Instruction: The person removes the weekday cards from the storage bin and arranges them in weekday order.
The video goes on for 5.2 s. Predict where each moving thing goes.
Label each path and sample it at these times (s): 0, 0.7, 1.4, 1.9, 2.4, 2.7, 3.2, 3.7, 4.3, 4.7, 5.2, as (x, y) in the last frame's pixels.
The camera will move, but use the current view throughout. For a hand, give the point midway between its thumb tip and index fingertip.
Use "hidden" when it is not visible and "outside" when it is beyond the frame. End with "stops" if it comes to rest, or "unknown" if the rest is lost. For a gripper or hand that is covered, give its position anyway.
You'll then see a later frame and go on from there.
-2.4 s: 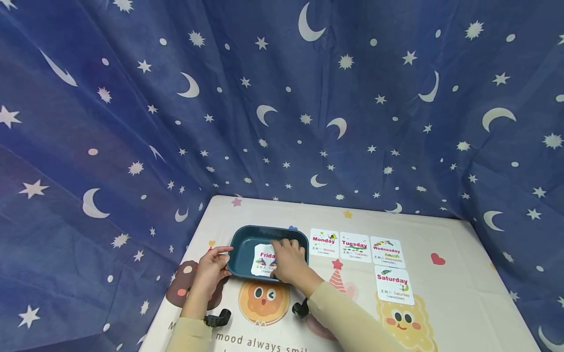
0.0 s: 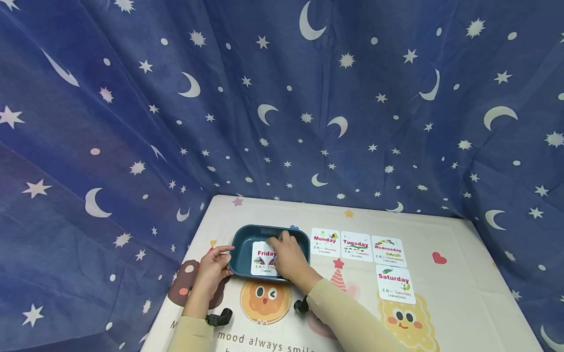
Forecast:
Friday flashcard: (266, 258) (267, 259) (265, 257) (269, 252) (277, 250) (283, 247) (296, 250) (308, 256) (325, 261) (335, 266) (345, 271)
right hand: (271, 250) (273, 249) (270, 246) (277, 241) (285, 239) (292, 236) (303, 240) (315, 243) (332, 248) (342, 253) (351, 259)

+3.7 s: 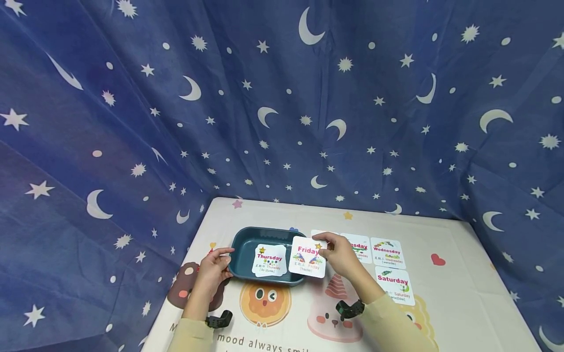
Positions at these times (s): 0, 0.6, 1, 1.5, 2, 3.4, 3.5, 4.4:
Friday flashcard: (308, 257) (325, 262) (335, 267) (345, 272) (353, 277) (357, 280) stops
right hand: (315, 245) (332, 250) (342, 255) (351, 260) (357, 265) (364, 269) stops

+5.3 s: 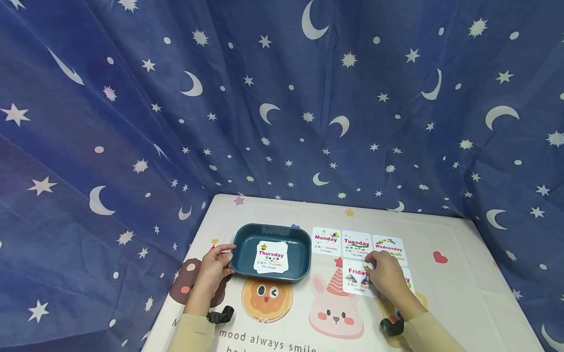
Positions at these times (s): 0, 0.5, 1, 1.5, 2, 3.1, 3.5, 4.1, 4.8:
right hand: (366, 267) (360, 255) (346, 252) (331, 247) (310, 246) (278, 248) (273, 248) (271, 252) (271, 254)

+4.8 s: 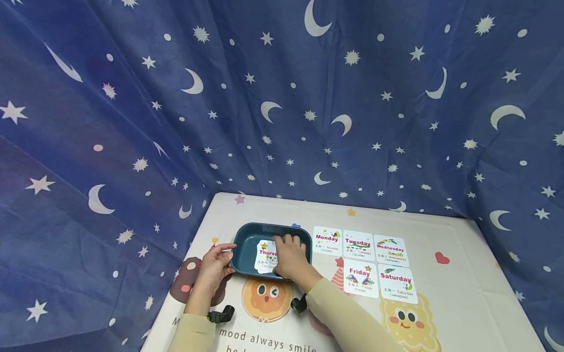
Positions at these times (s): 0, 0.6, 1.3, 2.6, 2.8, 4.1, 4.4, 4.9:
right hand: (272, 253) (271, 254) (271, 254) (275, 256) (275, 256) (278, 247) (279, 244) (280, 242)

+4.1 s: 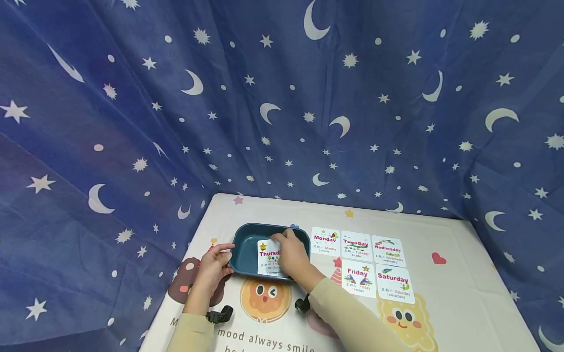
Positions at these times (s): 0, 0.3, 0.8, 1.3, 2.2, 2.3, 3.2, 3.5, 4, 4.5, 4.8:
Thursday flashcard: (272, 257) (273, 256) (274, 254) (281, 247) (309, 250) (313, 251) (332, 265) (326, 270) stops
right hand: (276, 247) (277, 244) (279, 242) (288, 237) (317, 241) (322, 241) (340, 254) (333, 260) stops

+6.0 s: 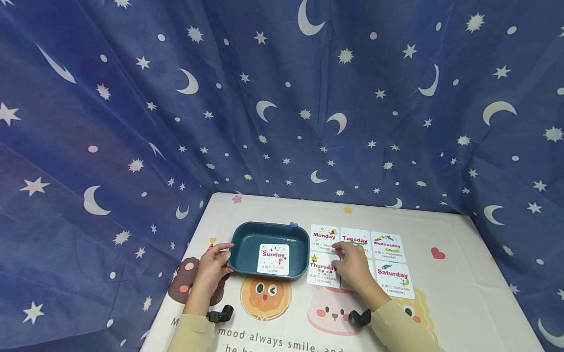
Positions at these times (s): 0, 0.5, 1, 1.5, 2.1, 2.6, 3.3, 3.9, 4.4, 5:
right hand: (332, 254) (326, 247) (314, 242) (297, 245) (278, 248) (272, 250) stops

